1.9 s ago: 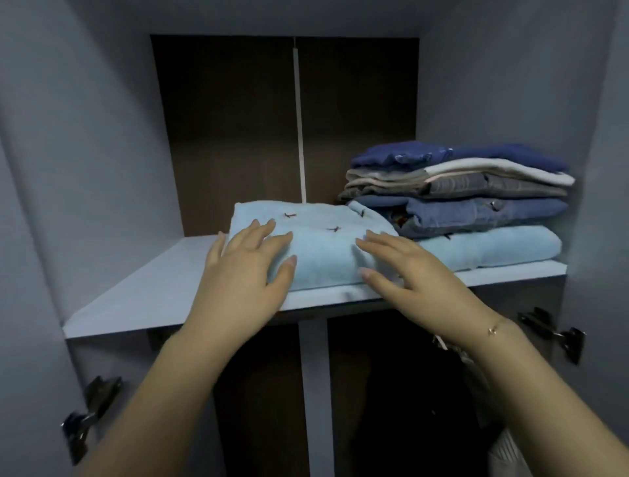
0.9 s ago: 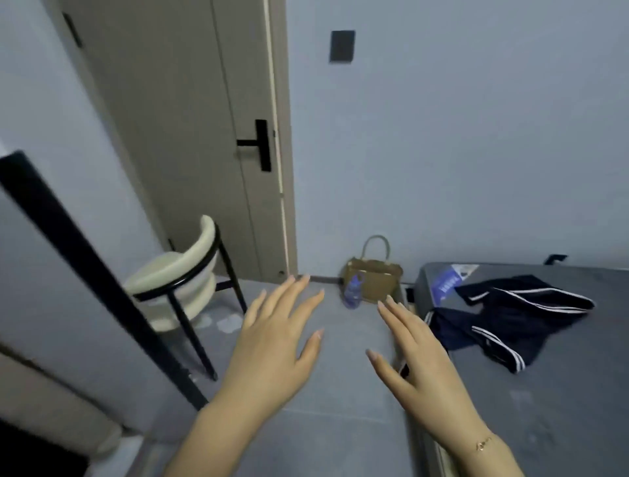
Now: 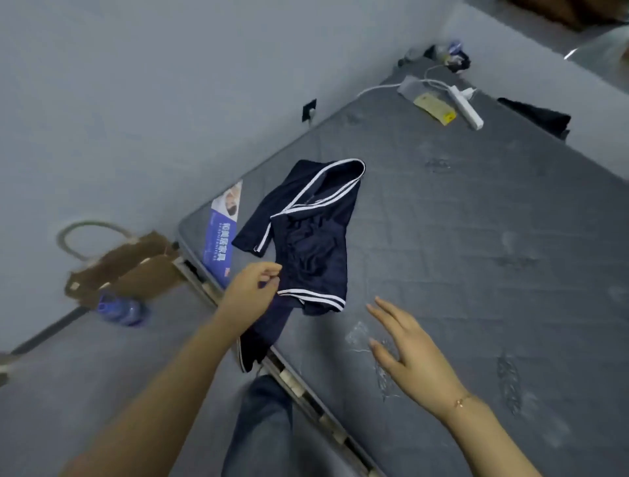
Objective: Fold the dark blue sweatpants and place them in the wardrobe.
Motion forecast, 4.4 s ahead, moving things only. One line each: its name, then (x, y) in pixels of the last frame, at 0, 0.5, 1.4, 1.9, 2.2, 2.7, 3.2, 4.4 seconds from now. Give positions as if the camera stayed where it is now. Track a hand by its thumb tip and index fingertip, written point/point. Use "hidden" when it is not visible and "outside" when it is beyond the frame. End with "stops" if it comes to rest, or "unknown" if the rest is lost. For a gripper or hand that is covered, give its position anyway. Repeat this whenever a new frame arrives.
dark blue sweatpants with white stripes: (307, 241) (310, 242) (359, 295) (480, 413) outside outside (566, 476) (576, 423)
left hand: (274, 282)/(281, 274) (286, 248)/(288, 251) (396, 257)/(389, 254) (573, 390)/(565, 372) outside outside (577, 418)/(582, 409) (424, 338)/(427, 328)
right hand: (369, 340)/(366, 302) (290, 300)/(292, 279) (408, 341)/(405, 335) outside outside outside outside (478, 346)/(477, 351)

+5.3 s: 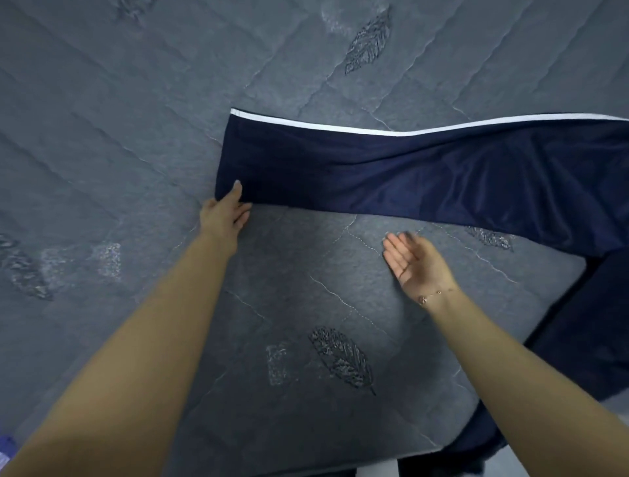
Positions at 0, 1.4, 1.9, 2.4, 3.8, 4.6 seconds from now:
dark blue sweatpants with white stripes: (531, 187) (536, 230) (544, 242) (601, 258) (622, 261) outside
left hand: (243, 181)/(232, 193) (281, 275)/(261, 252) (470, 241)/(455, 210) (595, 238)/(595, 199) outside outside
right hand: (404, 232)/(396, 236) (455, 292)/(449, 289) (569, 259)/(554, 260) outside outside outside

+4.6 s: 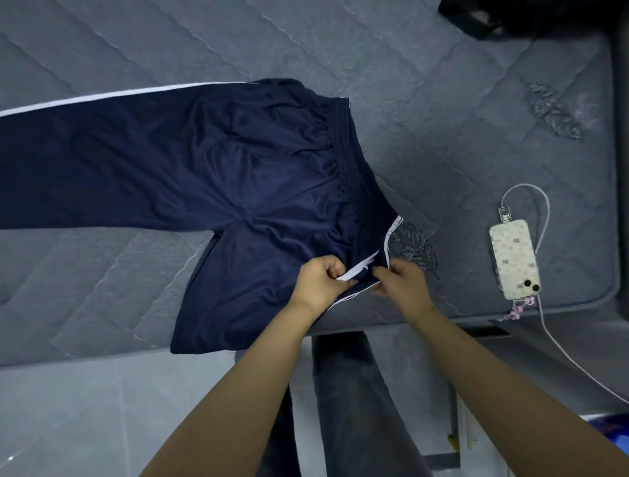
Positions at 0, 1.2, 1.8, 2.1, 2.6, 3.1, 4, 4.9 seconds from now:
dark blue sweatpants with white stripes: (221, 202) (206, 207) (166, 162) (191, 167) (169, 164) (140, 193) (60, 203) (53, 199)
left hand: (353, 281)/(339, 281) (290, 298)/(296, 290) (182, 101)/(179, 100) (200, 87)/(193, 91) (180, 189)/(174, 174) (158, 335)/(158, 325) (145, 316)/(112, 299) outside
right hand: (375, 270)/(375, 277) (397, 231)/(375, 227) (312, 99)/(320, 91) (310, 91)/(331, 88) (284, 227)/(284, 206) (205, 289)/(212, 298) (26, 236)/(46, 231) (10, 272)/(5, 275)

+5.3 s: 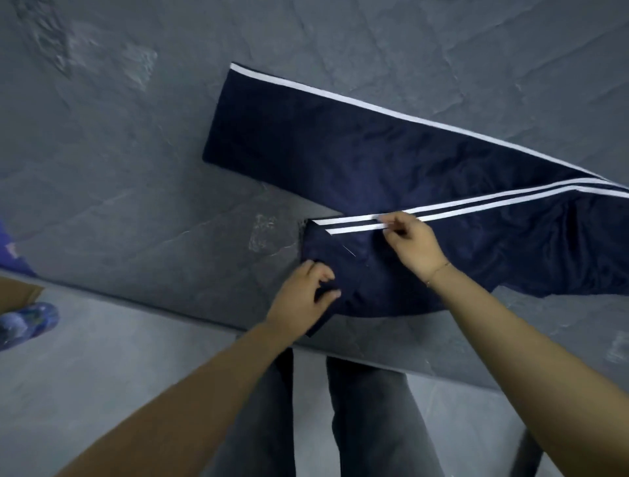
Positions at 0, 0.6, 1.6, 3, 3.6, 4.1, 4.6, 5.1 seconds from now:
dark blue sweatpants with white stripes: (457, 221) (449, 199) (423, 157) (464, 195) (496, 203) (498, 204) (503, 198) (517, 211)
left hand: (339, 294)/(331, 279) (254, 226)/(255, 219) (226, 116)/(220, 110) (450, 158)/(446, 145) (499, 133)/(497, 130) (491, 217)/(496, 185) (534, 294)/(531, 279) (546, 295)/(543, 305)
right hand: (388, 234)/(377, 224) (372, 204)/(378, 208) (378, 106)/(389, 102) (542, 204)/(554, 184) (623, 219)/outside (606, 227)/outside (559, 296)/(574, 280) (547, 311)/(554, 295)

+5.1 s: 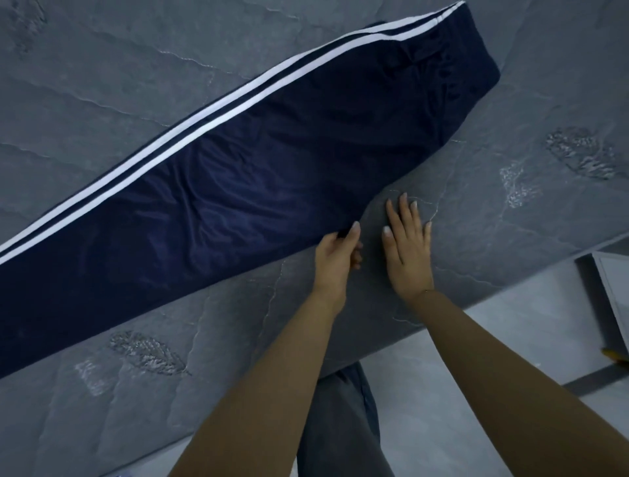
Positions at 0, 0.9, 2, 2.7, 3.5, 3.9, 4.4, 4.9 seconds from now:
dark blue sweatpants with white stripes: (246, 182) (240, 177) (112, 248) (72, 270) (57, 279) (66, 280) (25, 294) outside
left hand: (357, 225)/(358, 239) (285, 189)/(324, 193) (31, 299)/(34, 275) outside (113, 314)/(94, 284) (230, 283)/(196, 251) (103, 306)/(74, 292) outside
right hand: (388, 227)/(390, 201) (440, 74)/(439, 68) (264, 253)/(243, 210) (179, 292)/(155, 288) (217, 238)/(211, 227) (155, 190)/(167, 192) (92, 198)/(91, 204) outside

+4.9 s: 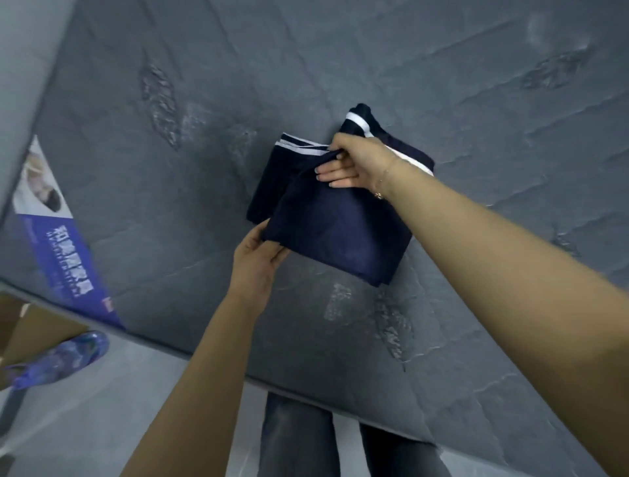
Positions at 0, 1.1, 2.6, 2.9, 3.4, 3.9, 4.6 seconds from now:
dark blue sweatpants with white stripes: (339, 207) (321, 193) (327, 287) (328, 282) (329, 284) (326, 291) (325, 289)
left hand: (284, 236)/(284, 220) (263, 216)/(260, 222) (287, 260)/(252, 245) (269, 253)/(280, 253) (300, 233)/(294, 222) (292, 229)/(289, 231) (285, 273)/(279, 274)
right hand: (328, 152)/(333, 156) (304, 125)/(305, 136) (359, 259)/(358, 260) (371, 252)/(372, 243) (337, 240)/(340, 205) (349, 230)/(361, 230) (359, 260)/(360, 252)

